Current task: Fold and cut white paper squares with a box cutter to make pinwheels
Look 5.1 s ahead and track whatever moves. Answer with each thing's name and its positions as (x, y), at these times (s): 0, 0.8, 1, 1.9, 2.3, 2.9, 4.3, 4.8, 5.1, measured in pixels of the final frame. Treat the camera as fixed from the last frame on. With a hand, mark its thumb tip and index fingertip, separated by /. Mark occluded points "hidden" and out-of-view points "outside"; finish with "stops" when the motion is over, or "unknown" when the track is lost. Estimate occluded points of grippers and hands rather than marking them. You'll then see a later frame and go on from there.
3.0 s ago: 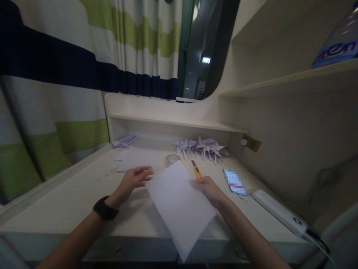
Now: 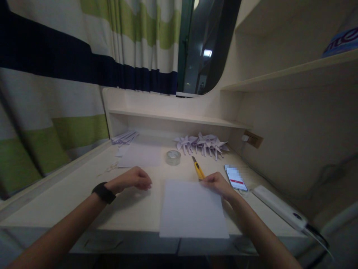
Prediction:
white paper sheet: (192, 206) (178, 209) (173, 191) (181, 187) (180, 190) (182, 190) (172, 194) (172, 199) (175, 204)
left hand: (155, 182)/(153, 188) (173, 183)/(167, 188) (166, 175)/(161, 183) (175, 159)/(170, 166) (174, 162)/(167, 168) (171, 161)/(173, 157) (154, 165)/(154, 164) (155, 168)/(156, 167) (156, 173)/(157, 172)
right hand: (200, 184)/(203, 190) (191, 187)/(190, 187) (210, 180)/(199, 168) (191, 159)/(192, 161) (188, 164)/(189, 167) (189, 163)/(190, 167) (181, 180)/(187, 185) (181, 181)/(184, 183) (180, 174)/(183, 183)

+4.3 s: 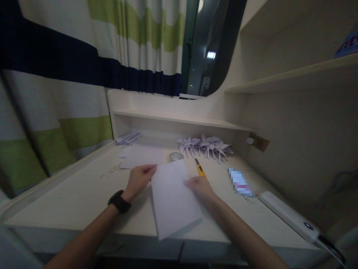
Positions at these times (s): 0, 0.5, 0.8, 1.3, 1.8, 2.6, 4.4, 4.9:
white paper sheet: (175, 198) (175, 203) (177, 209) (167, 211) (168, 210) (168, 207) (164, 201) (165, 202)
left hand: (156, 168)/(157, 167) (157, 170)/(159, 169) (159, 175)/(160, 174) (153, 182)/(154, 185) (151, 185)/(151, 187) (153, 181)/(152, 183) (160, 174)/(157, 177) (183, 241)/(187, 228)
right hand: (184, 184)/(190, 188) (184, 184)/(186, 186) (183, 177)/(186, 186) (163, 205)/(167, 187) (172, 210)/(176, 191) (192, 212)/(184, 200) (194, 246)/(182, 236) (194, 242)/(183, 238)

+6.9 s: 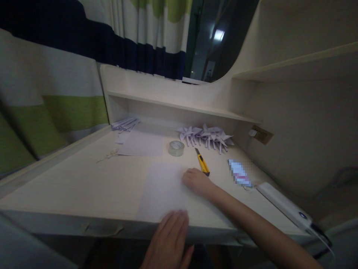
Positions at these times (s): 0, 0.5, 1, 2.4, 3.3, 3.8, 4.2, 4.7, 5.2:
white paper sheet: (164, 190) (164, 190) (164, 190) (165, 194) (168, 193) (169, 191) (168, 191) (167, 193) (163, 199)
left hand: (190, 243)/(190, 219) (190, 244)/(189, 219) (186, 242)/(190, 220) (177, 172)/(182, 167) (170, 167)/(174, 165) (169, 166)/(174, 162) (169, 166)/(174, 163) (169, 166)/(173, 162) (165, 160)/(169, 159)
right hand: (184, 183)/(185, 183) (183, 169)/(183, 170) (184, 164)/(183, 164) (186, 208)/(189, 210) (180, 176)/(183, 173) (178, 172)/(182, 168) (180, 165)/(181, 163) (180, 166)/(182, 163) (180, 184)/(181, 182)

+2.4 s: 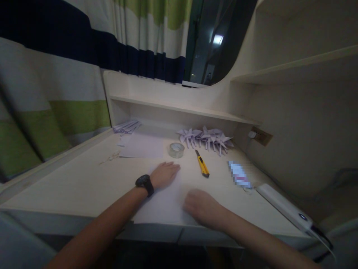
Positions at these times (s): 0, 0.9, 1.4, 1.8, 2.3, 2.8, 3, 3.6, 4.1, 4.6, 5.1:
white paper sheet: (165, 196) (168, 194) (169, 192) (168, 193) (167, 194) (163, 200) (174, 185) (177, 180) (181, 182) (176, 185) (176, 186)
yellow box cutter: (202, 164) (202, 164) (202, 164) (202, 164) (202, 164) (202, 164) (202, 164) (202, 164) (202, 159) (202, 161) (208, 158)
left hand: (176, 173)/(181, 169) (170, 169)/(174, 167) (169, 168)/(174, 164) (169, 168)/(174, 164) (169, 168)/(173, 164) (165, 162)/(169, 161) (163, 155)/(167, 152) (162, 151)/(161, 159) (175, 188)/(178, 177) (185, 176)/(186, 171) (186, 177)/(185, 172)
right hand: (186, 210)/(189, 211) (180, 177)/(182, 175) (177, 174)/(181, 169) (179, 167)/(181, 165) (180, 168)/(182, 164) (180, 185)/(181, 184) (190, 171)/(188, 169) (179, 200)/(175, 198) (199, 163)/(205, 162) (206, 166)/(205, 165) (207, 161)/(206, 162)

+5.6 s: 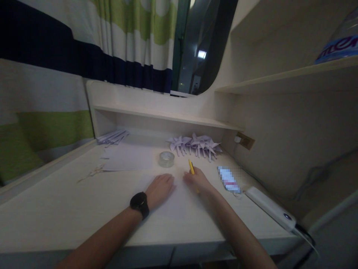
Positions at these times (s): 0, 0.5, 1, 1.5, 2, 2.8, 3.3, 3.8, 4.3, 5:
white paper sheet: (166, 197) (165, 198) (165, 198) (165, 198) (165, 196) (164, 193) (161, 192) (160, 191) (160, 190) (155, 190)
yellow box cutter: (192, 169) (187, 170) (184, 170) (191, 168) (190, 170) (192, 172) (188, 191) (187, 200) (187, 203) (187, 206)
left hand: (176, 186)/(175, 182) (176, 188)/(175, 183) (176, 188)/(175, 183) (175, 188)/(177, 180) (172, 179)/(170, 181) (169, 174)/(171, 174) (167, 174)/(168, 175) (164, 173)/(167, 174) (164, 175)/(168, 168) (176, 199)/(175, 186)
right hand: (184, 173)/(187, 175) (183, 175)/(186, 176) (182, 175)/(184, 174) (184, 173)/(187, 173) (180, 182)/(188, 176) (193, 175)/(194, 174) (190, 193)/(187, 190) (190, 202)/(187, 199) (189, 205)/(187, 201) (189, 208)/(188, 206)

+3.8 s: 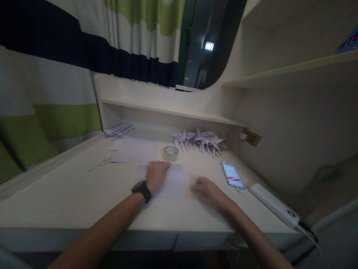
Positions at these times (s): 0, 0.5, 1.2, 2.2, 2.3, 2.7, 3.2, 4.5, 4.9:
white paper sheet: (164, 183) (165, 182) (160, 182) (157, 182) (158, 182) (157, 183) (158, 184) (162, 186) (163, 185)
yellow box cutter: (191, 192) (191, 194) (191, 196) (198, 198) (199, 199) (199, 201) (200, 203) (200, 199) (201, 203)
left hand: (169, 166)/(172, 167) (169, 168)/(173, 161) (180, 191)/(179, 179) (180, 191)/(180, 180) (180, 192)/(180, 180) (180, 192)/(181, 180) (181, 192)/(180, 180) (164, 189)/(166, 178) (167, 190)/(165, 177)
right hand: (194, 195)/(190, 191) (193, 197)/(190, 194) (192, 200)/(192, 198) (191, 199)/(187, 199) (191, 199)/(188, 200) (193, 201)/(189, 202) (194, 203)/(190, 204) (193, 200)/(188, 201) (195, 204)/(191, 204)

